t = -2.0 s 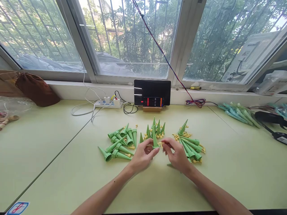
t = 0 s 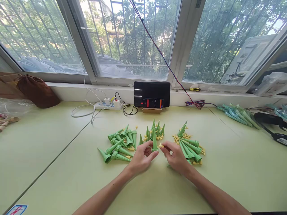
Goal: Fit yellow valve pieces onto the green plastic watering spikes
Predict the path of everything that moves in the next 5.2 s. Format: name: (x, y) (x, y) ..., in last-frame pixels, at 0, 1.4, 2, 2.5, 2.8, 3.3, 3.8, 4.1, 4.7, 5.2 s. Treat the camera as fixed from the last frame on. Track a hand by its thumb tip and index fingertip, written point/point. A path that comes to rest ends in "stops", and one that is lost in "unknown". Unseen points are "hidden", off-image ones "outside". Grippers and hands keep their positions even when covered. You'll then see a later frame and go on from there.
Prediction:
right hand: (162, 147)/(162, 152) (164, 145)/(161, 146) (164, 145)/(162, 149) (164, 143)/(166, 152) (162, 146)/(161, 147) (162, 146)/(165, 155) (162, 146)/(167, 156) (162, 145)/(161, 149) (163, 146)/(161, 149) (163, 145)/(164, 154)

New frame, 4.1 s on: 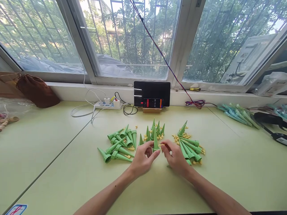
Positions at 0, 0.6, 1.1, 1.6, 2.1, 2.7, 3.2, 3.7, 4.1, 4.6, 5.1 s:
left hand: (160, 151)/(158, 148) (160, 151)/(157, 152) (161, 154)/(157, 151) (159, 147)/(158, 147) (158, 150)/(157, 147) (157, 151)/(159, 147) (159, 149)/(157, 144) (158, 149)/(157, 143) (158, 150)/(157, 142) (159, 149)/(157, 141) (156, 145)/(155, 141)
right hand: (162, 145)/(161, 149) (163, 146)/(161, 149) (163, 145)/(164, 153) (162, 146)/(159, 146) (162, 147)/(161, 152) (160, 145)/(162, 152) (160, 145)/(160, 149) (160, 147)/(162, 154) (160, 147)/(166, 156) (161, 145)/(164, 155) (162, 146)/(158, 144)

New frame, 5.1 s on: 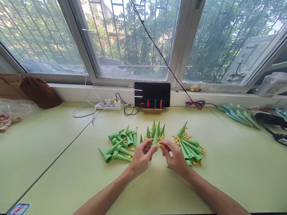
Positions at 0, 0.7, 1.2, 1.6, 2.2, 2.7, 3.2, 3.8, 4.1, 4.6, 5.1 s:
green plastic watering spike: (155, 140) (156, 141) (156, 142) (156, 143) (158, 144) stops
left hand: (157, 145)/(156, 141) (156, 145)/(155, 143) (158, 148)/(156, 144) (158, 148)/(157, 143) (158, 150)/(158, 143) (159, 150)/(161, 143) (159, 148)/(159, 142) (159, 149)/(160, 144) stops
right hand: (162, 147)/(158, 144) (161, 149)/(158, 149) (160, 149)/(159, 153) (160, 149)/(160, 153) (160, 147)/(162, 155) (161, 146)/(164, 153) (161, 144)/(162, 153) (160, 145)/(161, 155) (159, 146)/(163, 156) (161, 148)/(164, 156) (161, 147)/(166, 158)

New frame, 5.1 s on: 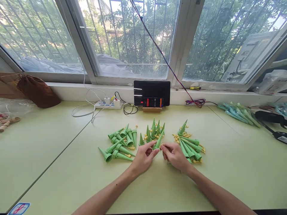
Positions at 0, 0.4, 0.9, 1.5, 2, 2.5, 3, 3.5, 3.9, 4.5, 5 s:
green plastic watering spike: (158, 143) (159, 144) (158, 143) (159, 143) (159, 143) (158, 146) (157, 147) (159, 155) (157, 157) stops
yellow valve body: (161, 146) (162, 149) (161, 147) (161, 147) (161, 147) (161, 147) (161, 148) (163, 159) (162, 158) stops
left hand: (159, 149)/(159, 143) (159, 150)/(160, 143) (160, 148)/(160, 146) (160, 148)/(162, 145) (160, 148)/(161, 145) (160, 151)/(158, 140) (158, 149)/(157, 138) (161, 156)/(163, 156) (159, 151)/(160, 151) (151, 147)/(153, 144) (151, 148)/(153, 148)
right hand: (161, 146)/(165, 157) (161, 145)/(163, 153) (160, 146)/(163, 157) (160, 145)/(163, 154) (160, 145)/(163, 154) (160, 144)/(162, 151) (162, 142)/(165, 154) (164, 141)/(166, 150) (163, 142)/(166, 151) (162, 143)/(165, 152) (161, 144)/(164, 153)

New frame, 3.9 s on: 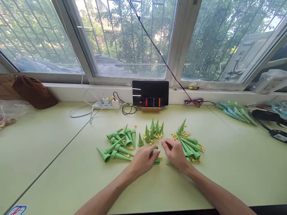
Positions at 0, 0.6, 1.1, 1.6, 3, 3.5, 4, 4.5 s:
yellow valve pin: (151, 143) (152, 142) (152, 143) (154, 143) (156, 144) stops
left hand: (158, 151)/(159, 151) (150, 147)/(152, 144) (150, 148)/(152, 148) (154, 147)/(154, 146) (155, 147)/(156, 144) (155, 146)/(156, 151) stops
right hand: (162, 142)/(165, 151) (161, 143)/(164, 152) (160, 144)/(163, 153) (160, 144)/(159, 150) (159, 146)/(156, 147) (159, 145)/(157, 146) stops

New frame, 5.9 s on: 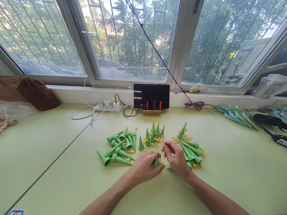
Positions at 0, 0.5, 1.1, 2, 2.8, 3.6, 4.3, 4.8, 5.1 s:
green plastic watering spike: (157, 159) (157, 157) (152, 147) (152, 148) (154, 148) (154, 149) (154, 150) stops
yellow valve body: (161, 162) (162, 159) (156, 147) (156, 147) (158, 147) (158, 148) (158, 147) (158, 150) (158, 150)
left hand: (162, 166)/(161, 162) (160, 164)/(162, 157) (155, 150)/(157, 142) (155, 151)/(157, 143) (157, 154)/(159, 143) (158, 154)/(159, 145) (158, 155)/(160, 145) (158, 157)/(161, 148) (158, 158)/(161, 147)
right hand: (164, 145)/(161, 148) (165, 144)/(163, 145) (166, 145)/(164, 144) (163, 148)/(161, 148) (162, 148)/(159, 147) (160, 148)/(159, 148) (161, 148)/(159, 150) (160, 148)/(163, 156) (160, 148)/(161, 154)

